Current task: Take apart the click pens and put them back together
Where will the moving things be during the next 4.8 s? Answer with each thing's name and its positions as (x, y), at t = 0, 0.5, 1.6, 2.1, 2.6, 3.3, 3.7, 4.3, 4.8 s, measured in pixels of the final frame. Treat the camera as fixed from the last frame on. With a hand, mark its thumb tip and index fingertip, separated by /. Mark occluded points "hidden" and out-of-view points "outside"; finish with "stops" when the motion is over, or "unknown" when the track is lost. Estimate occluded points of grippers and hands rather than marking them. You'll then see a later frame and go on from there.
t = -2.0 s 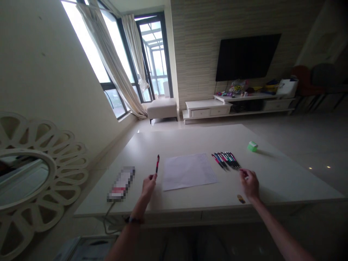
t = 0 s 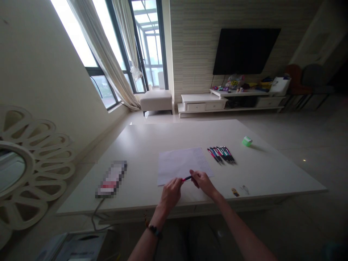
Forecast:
black pen grip and tip section: (189, 178) (190, 180) (190, 184) (189, 189) (186, 192) (181, 182) (189, 168) (154, 158) (154, 158)
thin ink refill: hidden hidden hidden hidden hidden hidden (183, 171) (178, 172) (175, 169)
left hand: (181, 183)/(183, 183) (182, 183)/(184, 183) (182, 182)/(183, 183) (182, 181)/(182, 183) (181, 181)/(182, 179) (184, 178)/(186, 174) (182, 178)/(184, 179) (179, 175)/(182, 177) (176, 174)/(179, 177)
right hand: (190, 172)/(192, 181) (190, 177)/(190, 179) (191, 175)/(192, 175) (192, 172)/(192, 171) (189, 174)/(189, 170) (190, 165)/(190, 157) (192, 162)/(193, 159) (180, 169)/(179, 169) (183, 163)/(185, 167)

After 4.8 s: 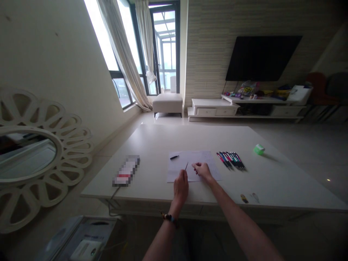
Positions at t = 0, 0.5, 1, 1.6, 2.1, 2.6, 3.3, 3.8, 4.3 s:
red click pen barrel: hidden hidden (186, 172) (194, 167) (194, 167) (194, 167) (193, 167) (192, 160) (170, 163)
black pen grip and tip section: (174, 157) (174, 157) (174, 157) (178, 143) (178, 150) (187, 165) stops
thin ink refill: (186, 167) (193, 168) (196, 163) stops
small pen spring: (192, 165) (185, 158) stops
left hand: (186, 172)/(188, 175) (192, 176)/(194, 177) (188, 170)/(188, 167) (172, 149)/(173, 144) (176, 156)/(174, 157) (172, 170)/(171, 173) (192, 172)/(189, 173) (191, 166)/(188, 169) (172, 166)/(172, 166)
right hand: (193, 163)/(194, 167) (193, 169)/(191, 170) (201, 162)/(199, 163) (203, 162)/(201, 163) (201, 161)/(198, 163) (225, 168)/(222, 171) (239, 174)/(238, 179) (239, 174)/(238, 179) (200, 168)/(201, 170)

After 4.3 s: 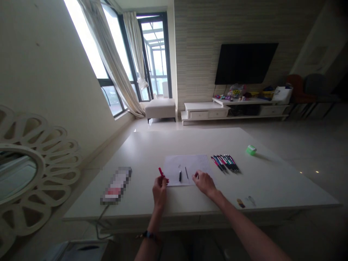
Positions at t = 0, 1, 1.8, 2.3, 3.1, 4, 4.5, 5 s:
red click pen barrel: (162, 174) (163, 181) (159, 182) (163, 181) stops
black pen grip and tip section: (180, 176) hidden (180, 179) (184, 166) (184, 160) (177, 166) (178, 168) (182, 166)
thin ink refill: (186, 173) (174, 164) (158, 177) (166, 173) (167, 174) stops
small pen spring: (179, 166) (179, 166) (179, 166) (179, 166) (179, 166) (168, 166) (168, 169) (171, 169)
left hand: (166, 177)/(165, 177) (168, 180)/(169, 185) (163, 181)/(165, 181) (167, 180)/(168, 179) (168, 181)/(169, 180) stops
right hand: (194, 176)/(196, 178) (172, 168)/(171, 169) (181, 175)/(184, 177) (181, 167)/(181, 169) (178, 163)/(181, 165) (171, 165)/(171, 166) (171, 167)/(171, 168) (179, 162)/(174, 168)

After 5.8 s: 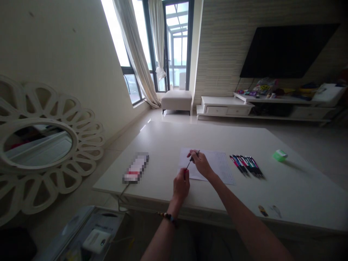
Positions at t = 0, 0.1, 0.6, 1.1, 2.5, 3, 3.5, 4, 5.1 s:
red click pen barrel: (185, 173) (185, 173) (184, 171) hidden (188, 173) (188, 173) (188, 172) (188, 172) (256, 177)
black pen grip and tip section: (193, 157) (192, 158) (188, 166) (187, 170) (191, 169) (191, 170) (191, 169) (190, 170) (243, 187)
left hand: (187, 172)/(189, 173) (187, 172)/(189, 172) (188, 172)/(188, 168) (187, 173)/(188, 171) (190, 174)/(191, 172) (190, 174)/(191, 172) (190, 174)/(191, 173) (190, 174)/(191, 173) (207, 187)/(208, 179)
right hand: (191, 151)/(188, 158) (191, 152)/(188, 159) (185, 161)/(180, 163) (187, 165)/(186, 165) (195, 165)/(194, 163) (195, 166)/(194, 163) (195, 166)/(194, 163) (194, 166)/(193, 165) (262, 174)/(255, 176)

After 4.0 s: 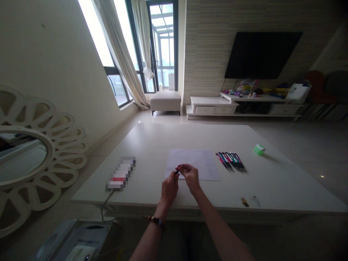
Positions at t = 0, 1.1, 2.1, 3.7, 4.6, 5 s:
red click pen barrel: (175, 174) (236, 173) (233, 171) hidden (212, 175) (206, 165)
black pen grip and tip section: (177, 171) (226, 184) (224, 175) hidden (216, 193) (219, 184)
left hand: (177, 175)/(178, 174) (193, 187)/(194, 179) (188, 186)/(191, 179) unknown
right hand: (179, 168)/(179, 167) (240, 170)/(235, 172) (232, 161)/(223, 162) unknown

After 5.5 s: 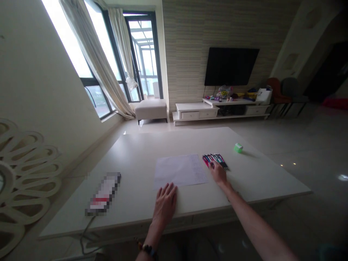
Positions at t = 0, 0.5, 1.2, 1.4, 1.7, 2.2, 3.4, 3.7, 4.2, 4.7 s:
black pen grip and tip section: (209, 178) (211, 171) stops
left hand: (175, 196)/(178, 188) (167, 190)/(169, 189) (144, 196)/(143, 202) (144, 196)/(143, 202) (144, 196)/(142, 203) (143, 197)/(142, 202) (145, 213)/(145, 221) (145, 213)/(145, 221) (144, 199)/(144, 205) (142, 199)/(142, 205)
right hand: (211, 166)/(211, 166) (232, 188)/(233, 190) (235, 191)/(235, 194) stops

